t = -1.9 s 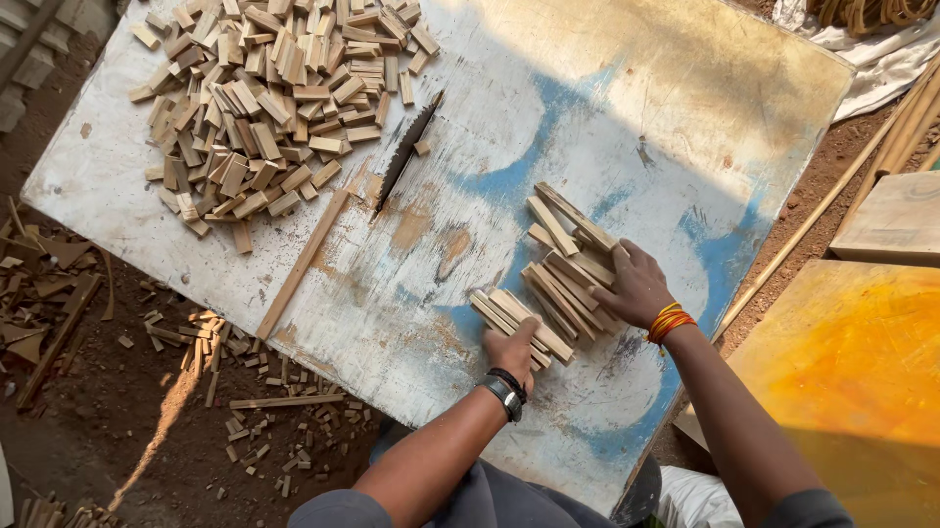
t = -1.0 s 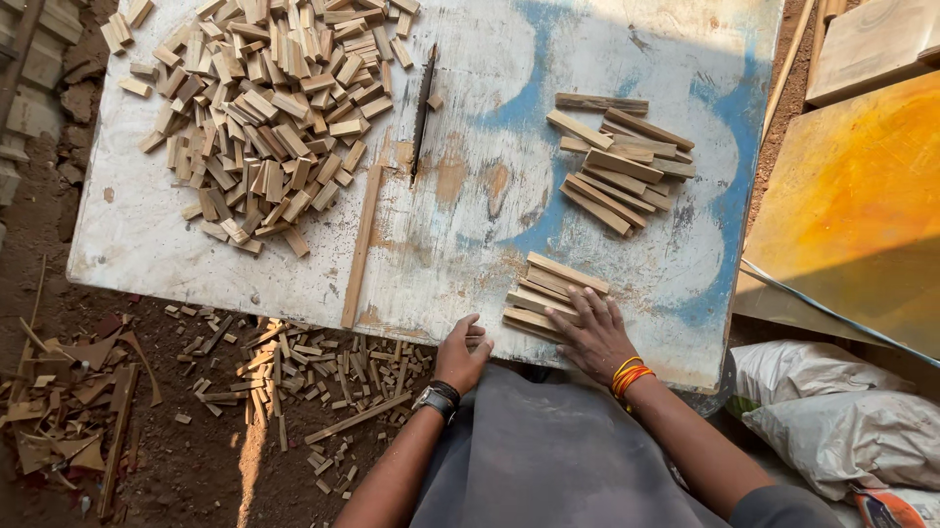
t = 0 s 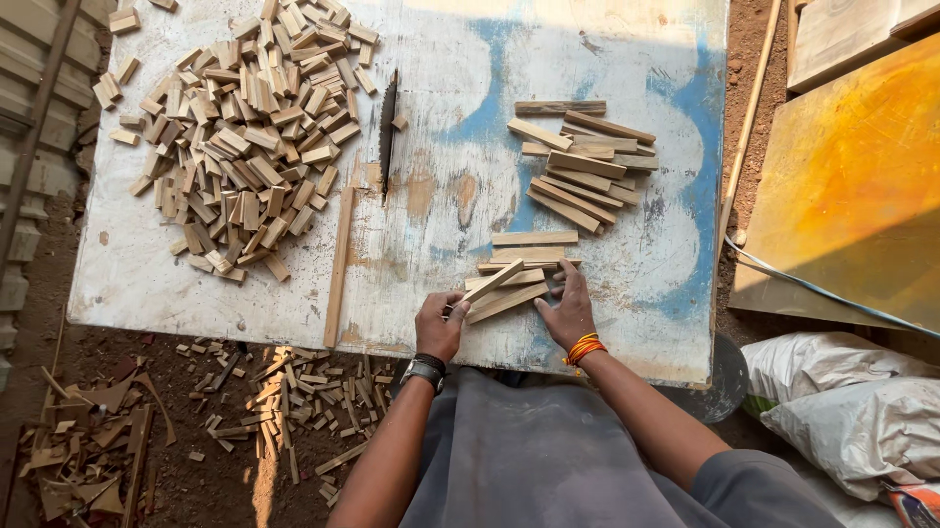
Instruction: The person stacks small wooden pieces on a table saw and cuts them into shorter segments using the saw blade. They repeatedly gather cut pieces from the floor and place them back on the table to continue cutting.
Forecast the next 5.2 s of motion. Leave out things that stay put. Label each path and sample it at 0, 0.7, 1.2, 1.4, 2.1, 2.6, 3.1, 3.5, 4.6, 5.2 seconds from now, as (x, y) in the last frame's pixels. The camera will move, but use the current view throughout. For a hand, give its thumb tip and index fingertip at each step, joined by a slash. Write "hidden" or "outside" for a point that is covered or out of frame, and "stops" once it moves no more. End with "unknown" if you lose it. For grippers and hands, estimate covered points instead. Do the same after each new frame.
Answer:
bundle of wooden strips: (517, 276) (516, 284) (522, 283) (523, 283) (523, 284) (519, 311) (516, 313) (518, 318) (527, 309) (526, 311)
left hand: (465, 300)/(460, 291) (470, 320)/(456, 307) (478, 331)/(482, 324) (486, 344)/(485, 328) (483, 339)/(482, 315) (486, 341)/(482, 298) (488, 339)/(483, 309) (488, 339)/(482, 295) (497, 332)/(486, 291) (497, 337)/(490, 283)
right hand: (538, 300)/(562, 258) (535, 310)/(532, 298) (546, 309)/(548, 303) (534, 302)/(526, 286) (541, 287)/(534, 269) (554, 320)/(541, 306) (542, 310)/(535, 299) (535, 311)/(521, 298) (563, 299)/(553, 284) (563, 294)/(550, 285)

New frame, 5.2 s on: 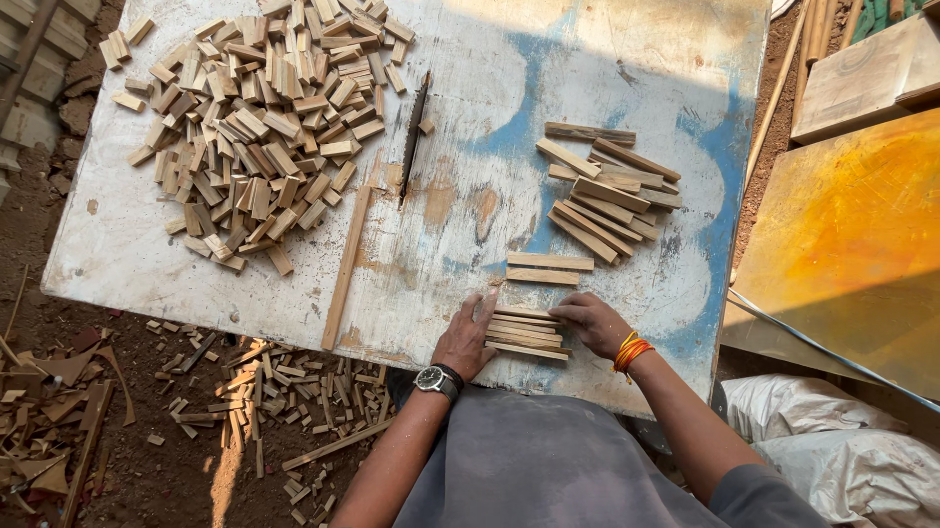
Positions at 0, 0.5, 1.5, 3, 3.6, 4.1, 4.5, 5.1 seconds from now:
bundle of wooden strips: (526, 331) (527, 337) (516, 328) (501, 287) (403, 272) stops
left hand: (493, 355)/(492, 299) (493, 355)/(494, 306) (495, 352)/(485, 288) (481, 326)/(442, 267) (382, 319)/(349, 268) (387, 303)/(396, 244) stops
right hand: (565, 319)/(552, 309) (562, 289)/(568, 275) (493, 308)/(490, 297) (519, 325)/(515, 259) (406, 308)/(412, 251) (408, 308)/(426, 252) (419, 311)/(415, 266) (427, 309)/(433, 262)

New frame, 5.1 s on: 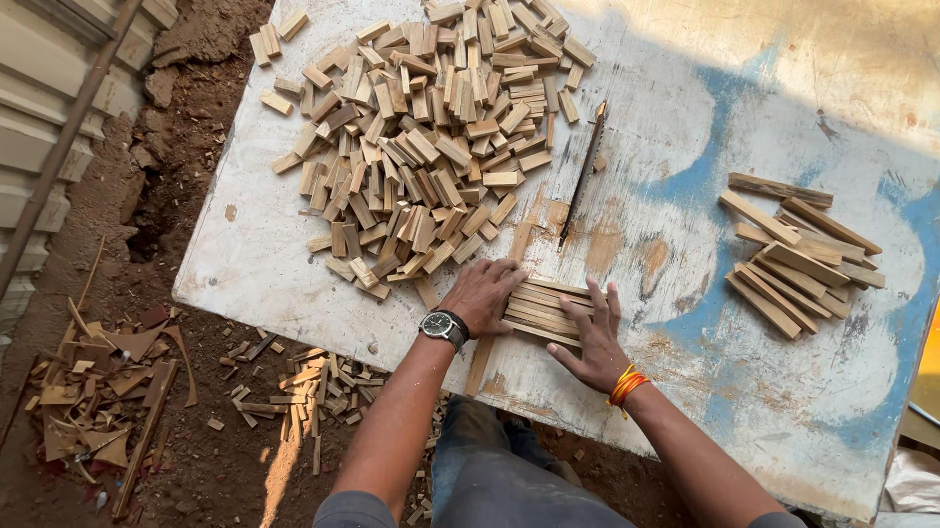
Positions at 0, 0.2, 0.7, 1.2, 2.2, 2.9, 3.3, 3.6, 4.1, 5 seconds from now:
bundle of wooden strips: (546, 312) (555, 313) (552, 311) (552, 311) (552, 311) (541, 305) (550, 306) (549, 310) (554, 315) (560, 354)
left hand: (507, 332)/(525, 271) (511, 335)/(527, 274) (508, 336)/(484, 284) (388, 361)/(348, 345) (523, 372)/(524, 347) (514, 325)/(506, 296) (518, 328)/(507, 273) (517, 330)/(527, 260) (514, 333)/(537, 276) (557, 373)/(554, 313)
right hand: (550, 348)/(564, 300) (597, 277)/(617, 249) (611, 190)/(618, 181) (595, 347)/(623, 322) (544, 374)/(543, 361) (563, 335)/(580, 279) (560, 339)/(608, 287) (560, 342)/(607, 295) (560, 353)/(605, 296) (563, 398)/(571, 315)

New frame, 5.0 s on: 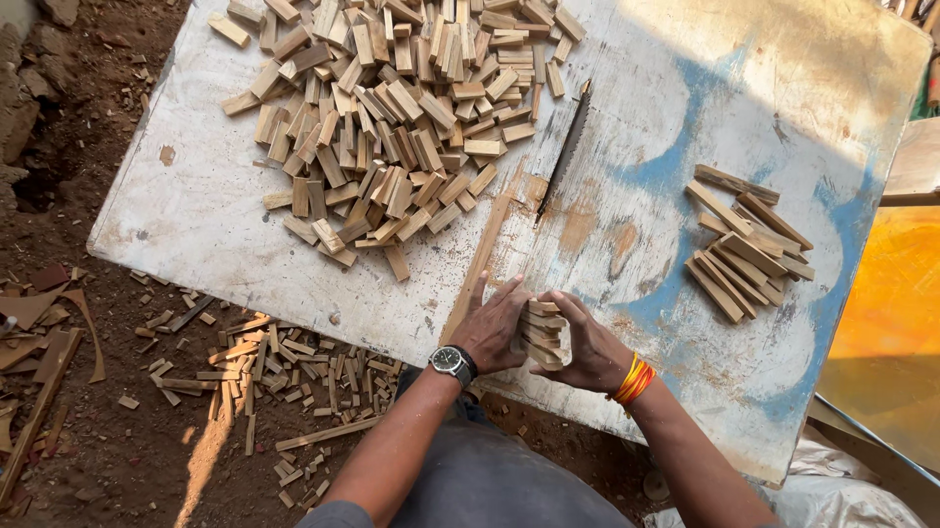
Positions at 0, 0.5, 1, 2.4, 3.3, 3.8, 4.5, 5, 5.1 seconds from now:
bundle of wooden strips: (542, 333) (546, 328) (513, 309) (518, 303) stops
single wooden strip: hidden hidden hidden hidden (514, 323) (523, 324) (425, 327) hidden hidden
left hand: (527, 351)/(530, 292) (516, 353)/(524, 288) (469, 323)/(499, 258) (327, 352)/(301, 337) (476, 310)/(471, 296) (489, 322)/(486, 309) (368, 334)/(361, 316) (472, 333)/(461, 263) (477, 330)/(482, 254)
right hand: (537, 376)/(556, 294) (551, 368)/(563, 297) (526, 347)/(542, 291) (535, 343)/(552, 282) (546, 355)/(565, 334) (583, 351)/(585, 351) (536, 370)/(538, 353) (520, 340)/(549, 276) (524, 335)/(546, 277)

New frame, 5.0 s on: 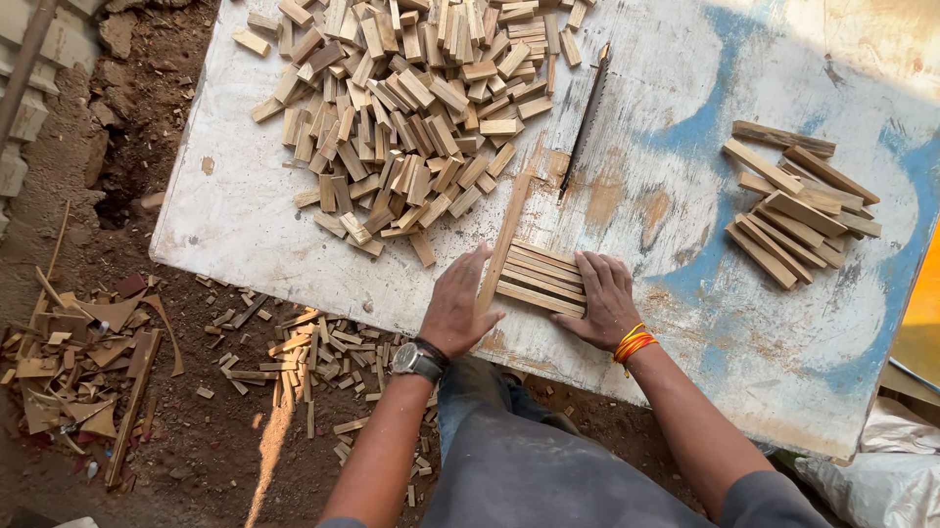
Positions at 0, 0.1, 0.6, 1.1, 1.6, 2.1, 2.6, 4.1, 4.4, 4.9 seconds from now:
bundle of wooden strips: (545, 280) (545, 279) (539, 280) (542, 278) (545, 276) (542, 276) (543, 269) (568, 185) (570, 175) (593, 180)
left hand: (502, 314)/(485, 245) (508, 311)/(507, 235) (505, 297)/(522, 221) (491, 307)/(463, 254) (341, 317)/(320, 298) (390, 298)/(350, 274) (495, 284)/(511, 231) (519, 207)/(536, 149) (523, 198)/(537, 141) (527, 136)/(511, 80)
right hand: (552, 320)/(578, 252) (557, 314)/(575, 254) (548, 315)/(558, 261) (557, 313)/(572, 259) (560, 311)/(574, 256) (554, 313)/(570, 257) (552, 308)/(573, 249) (580, 225)/(603, 166) (580, 213)/(604, 153) (585, 213)/(609, 154)

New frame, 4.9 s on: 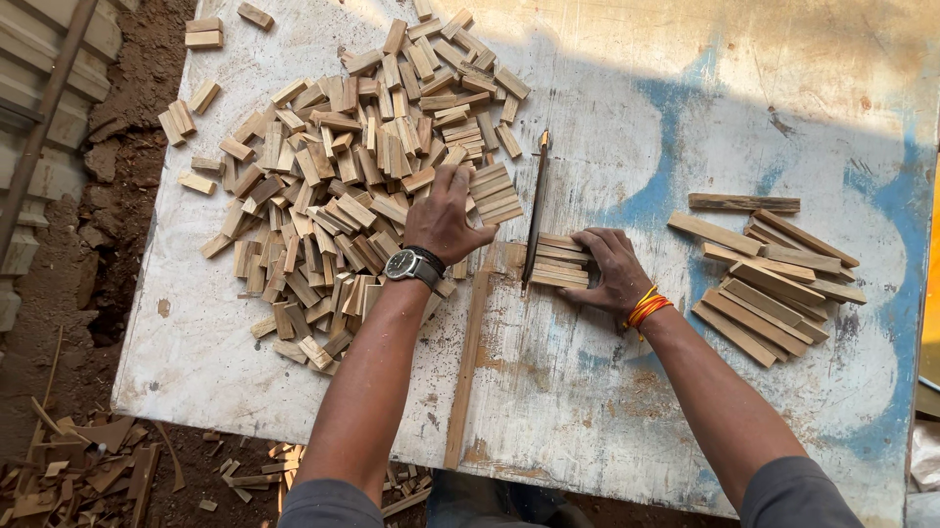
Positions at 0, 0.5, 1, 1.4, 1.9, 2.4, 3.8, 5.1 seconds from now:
bundle of wooden strips: (560, 263) (508, 367) (507, 347) (513, 305) (516, 280) (518, 270) (406, 336) hidden
loose pile of wooden strips: (767, 279) (767, 279) (767, 279) (767, 279) (767, 279) (767, 279) (767, 279) (796, 297)
left hand: (486, 226)/(462, 175) (490, 405)/(491, 330) (479, 372)/(484, 319) (491, 333)/(494, 272) (494, 309)/(498, 252) (498, 297)/(502, 240) (432, 363)/(391, 314) (554, 425)/(544, 404)
right hand: (559, 293)/(573, 232) (513, 393)/(522, 336) (531, 381)/(543, 324) (536, 335)/(548, 277) (541, 314)/(550, 262) (543, 303)/(551, 248) (520, 456)/(503, 405) (743, 315)/(805, 259)

